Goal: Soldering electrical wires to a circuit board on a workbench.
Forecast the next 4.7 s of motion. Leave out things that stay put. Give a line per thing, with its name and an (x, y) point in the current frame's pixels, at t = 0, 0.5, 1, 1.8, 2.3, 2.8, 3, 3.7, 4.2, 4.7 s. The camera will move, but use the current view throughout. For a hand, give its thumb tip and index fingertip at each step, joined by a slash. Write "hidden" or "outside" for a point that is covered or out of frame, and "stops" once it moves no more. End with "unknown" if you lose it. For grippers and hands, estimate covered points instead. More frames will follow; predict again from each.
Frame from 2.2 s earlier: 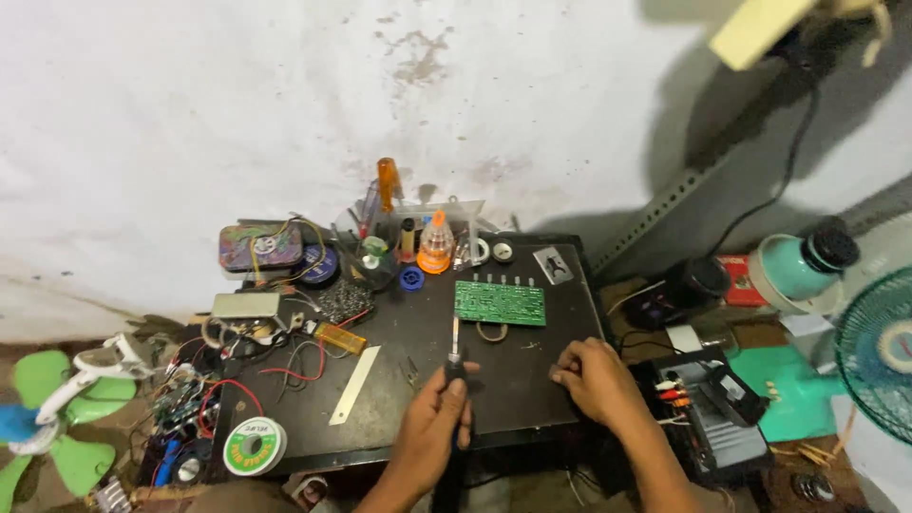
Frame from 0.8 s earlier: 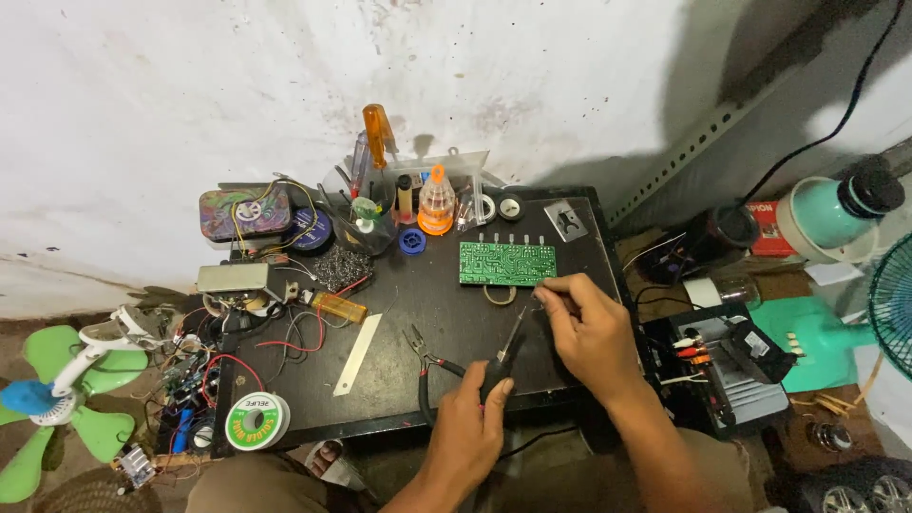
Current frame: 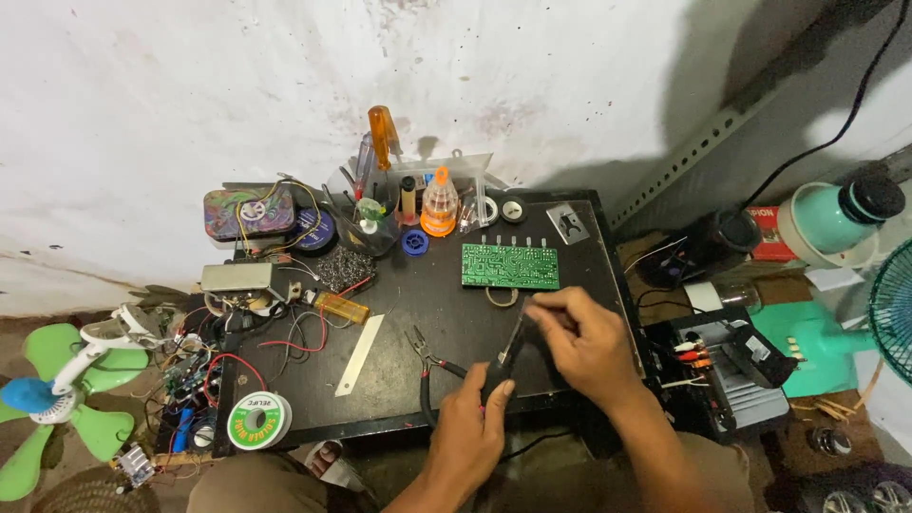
small brown and teal sandpaper piece: (527, 309) (539, 297) (543, 301) (527, 303) (522, 305) (531, 302) (520, 306) (528, 301) (585, 268) (579, 276)
left hand: (507, 384)/(507, 382) (508, 385)/(506, 382) (505, 388)/(533, 383) (504, 387)/(523, 402) (505, 387)/(525, 404) (504, 385)/(525, 402) (503, 383)/(521, 401) stops
right hand: (531, 319)/(537, 306) (538, 302)/(542, 293) (555, 310)/(555, 292) (535, 314)/(538, 297) (531, 313)/(529, 300) (541, 307)/(539, 293) (529, 315)/(530, 303) (539, 306)/(536, 296) (608, 291)/(585, 263) (597, 287)/(578, 273)

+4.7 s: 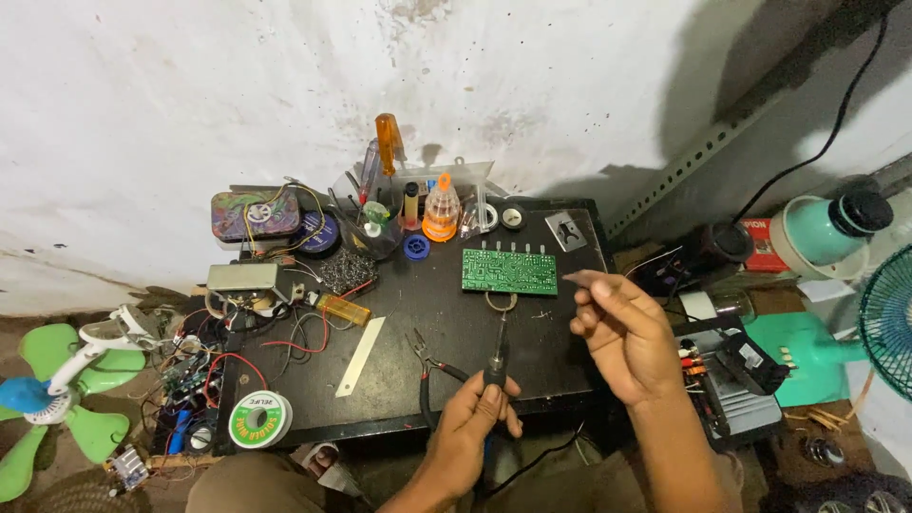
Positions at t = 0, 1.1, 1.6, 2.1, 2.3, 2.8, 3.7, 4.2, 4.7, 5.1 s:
small brown and teal sandpaper piece: (579, 279) (547, 302) (524, 308) (526, 300) (514, 311) (513, 315) (512, 314) (531, 297) (513, 311) (545, 295)
left hand: (496, 385)/(521, 394) (496, 387)/(523, 400) (497, 386)/(521, 404) (503, 390)/(520, 410) (504, 389)/(521, 412) (503, 389)/(521, 409) (501, 388)/(520, 408) (498, 384)/(517, 406) (503, 387)/(520, 410) (498, 383)/(533, 380)
right hand: (596, 290)/(578, 277) (556, 309)/(555, 297) (537, 317)/(532, 298) (540, 307)/(537, 291) (528, 319)/(525, 298) (527, 324)/(523, 305) (526, 322)/(523, 300) (545, 300)/(542, 285) (528, 316)/(524, 295) (560, 300)/(559, 282)

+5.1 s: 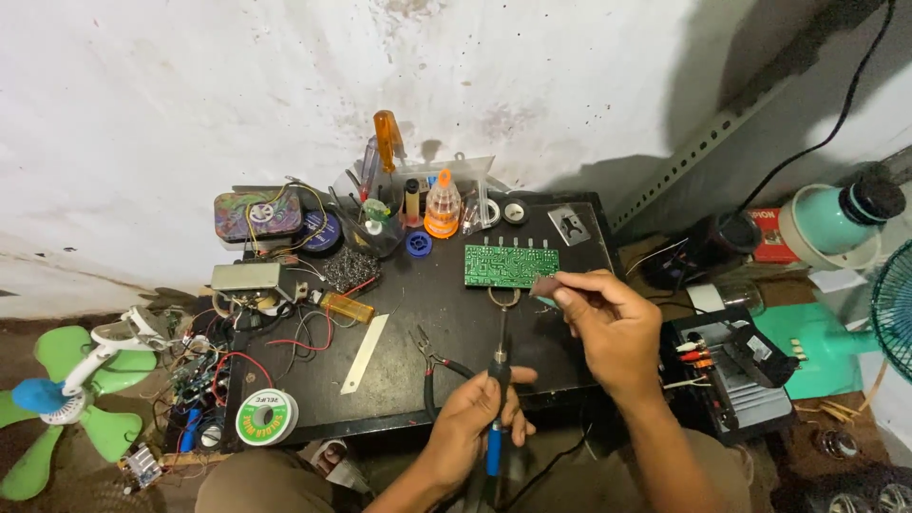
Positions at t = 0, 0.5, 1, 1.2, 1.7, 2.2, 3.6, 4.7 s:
small brown and teal sandpaper piece: (544, 289) (515, 303) (523, 291) (514, 306) (532, 290) (520, 300) (530, 292) (515, 306)
left hand: (499, 378)/(534, 374) (493, 379)/(527, 393) (494, 382)/(522, 400) (496, 382)/(524, 401) (504, 380)/(525, 393) (510, 383)/(522, 387) (500, 376)/(525, 398) (498, 384)/(515, 418)
right hand: (560, 294)/(558, 276) (529, 308)/(526, 289) (536, 298)/(535, 280) (530, 314)/(529, 295) (547, 293)/(545, 278) (536, 304)/(534, 287) (543, 297)/(544, 279) (530, 311)/(527, 295)

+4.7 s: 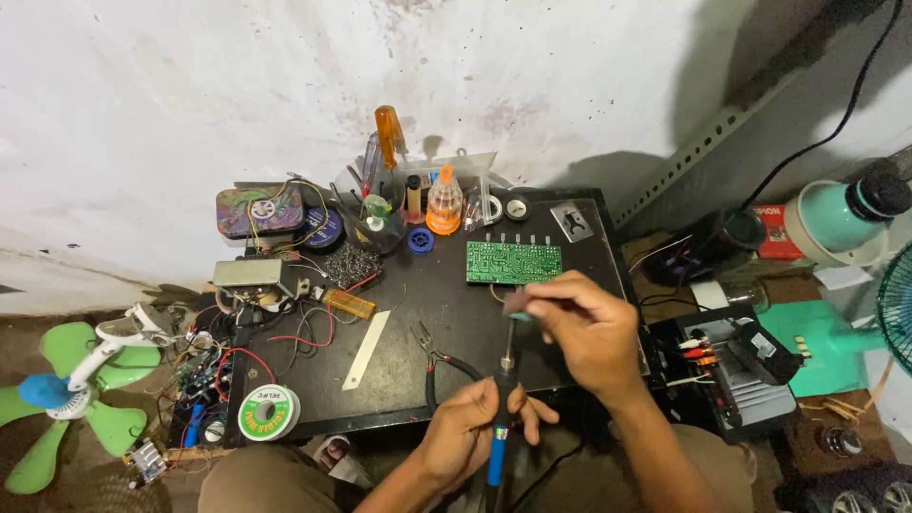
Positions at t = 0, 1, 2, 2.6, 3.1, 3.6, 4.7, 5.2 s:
small brown and teal sandpaper piece: (516, 304) (520, 299) (563, 282) (604, 280) (531, 296) (530, 306) (545, 290) (543, 296)
left hand: (499, 382)/(516, 415) (511, 381)/(526, 392) (509, 379)/(519, 388) (514, 383)/(517, 385) (514, 382)/(512, 352) (515, 384)/(507, 351) (517, 386)/(529, 366) (511, 381)/(535, 394)
right hand: (531, 308)/(528, 293) (535, 298)/(533, 284) (583, 284)/(581, 269) (612, 287)/(605, 274) (544, 308)/(546, 289) (540, 307)/(539, 293) (554, 292)/(553, 281) (552, 296)/(549, 284)

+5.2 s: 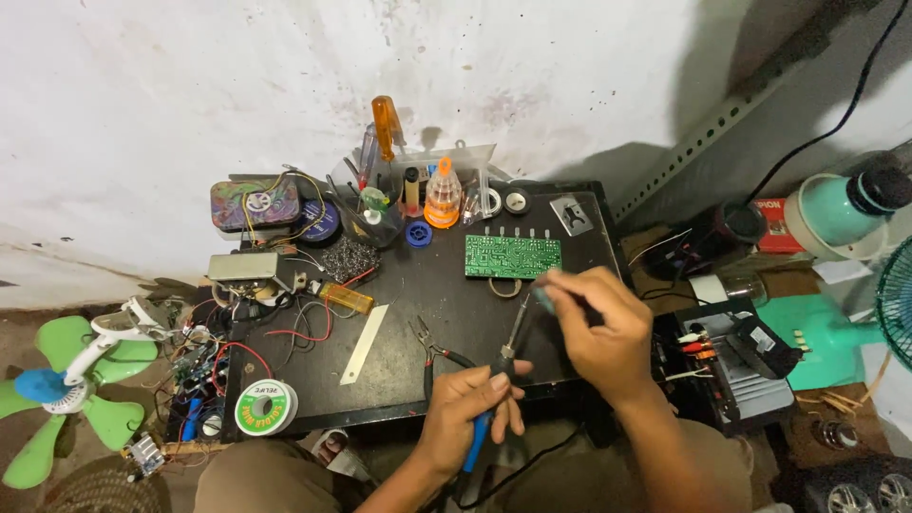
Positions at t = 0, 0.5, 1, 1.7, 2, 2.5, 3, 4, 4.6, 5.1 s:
blue and black soldering iron: (497, 378) (493, 378) (495, 383) (505, 373) (494, 357) (526, 351) (614, 323) (609, 308) (617, 309) (639, 311)
small brown and teal sandpaper piece: (542, 291) (538, 299) (545, 286) (588, 331) stops
short red wire: (314, 338) (314, 338) (314, 338) (314, 338) (314, 338) (314, 338) (314, 338) (343, 287) (252, 340) (331, 305)
left hand: (508, 376)/(532, 389) (494, 369)/(535, 373) (496, 372)/(538, 386) (515, 379)/(526, 348) (514, 369)/(513, 344) (526, 369)/(516, 347) (440, 361)/(442, 323) (328, 293)/(339, 286) (210, 285)/(223, 284) (325, 297)/(334, 308)
right hand: (550, 290)/(546, 277) (544, 299)/(551, 290) (550, 289)/(552, 284) (595, 332)/(587, 316) (604, 326)/(603, 312) (562, 379)/(534, 347) (642, 327)/(602, 328) (637, 314)/(611, 322) (644, 314)/(626, 329) (663, 312)/(646, 325)

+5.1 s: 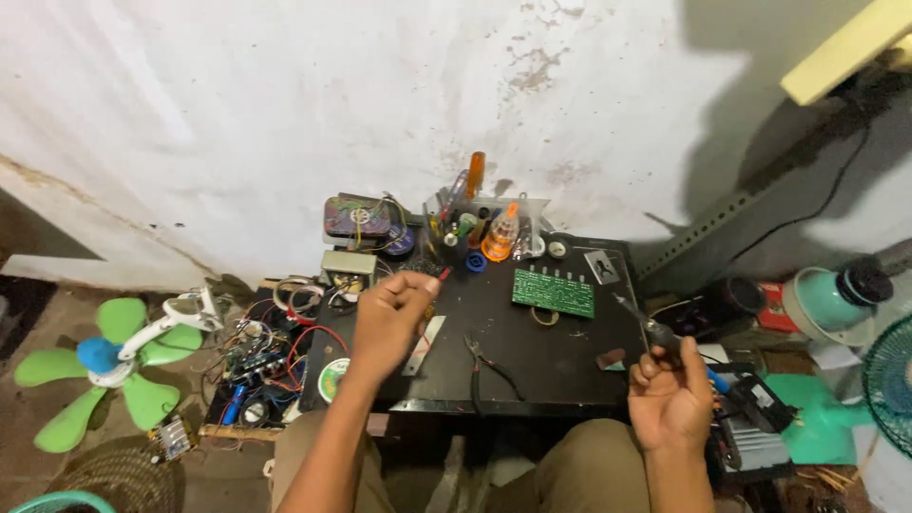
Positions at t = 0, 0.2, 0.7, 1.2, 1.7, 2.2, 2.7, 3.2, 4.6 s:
blue and black soldering iron: (667, 339) (654, 339) (600, 349) (606, 352) (599, 358) (597, 360) (591, 360) (581, 358) (577, 355)
short red wire: (432, 294) (477, 323) (505, 345) (510, 346) stops
left hand: (433, 285)/(437, 295) (478, 310)/(481, 317) (518, 323)/(517, 326) (524, 316)/(524, 315) (533, 317)/(532, 316) stops
right hand: (687, 341)/(673, 351) (674, 348)/(658, 331) (604, 358)/(602, 336) (610, 362)/(607, 343) (601, 372)/(604, 348) (595, 373)/(600, 351) (590, 376)/(592, 350) (578, 377)/(582, 350) (574, 373)/(578, 346)

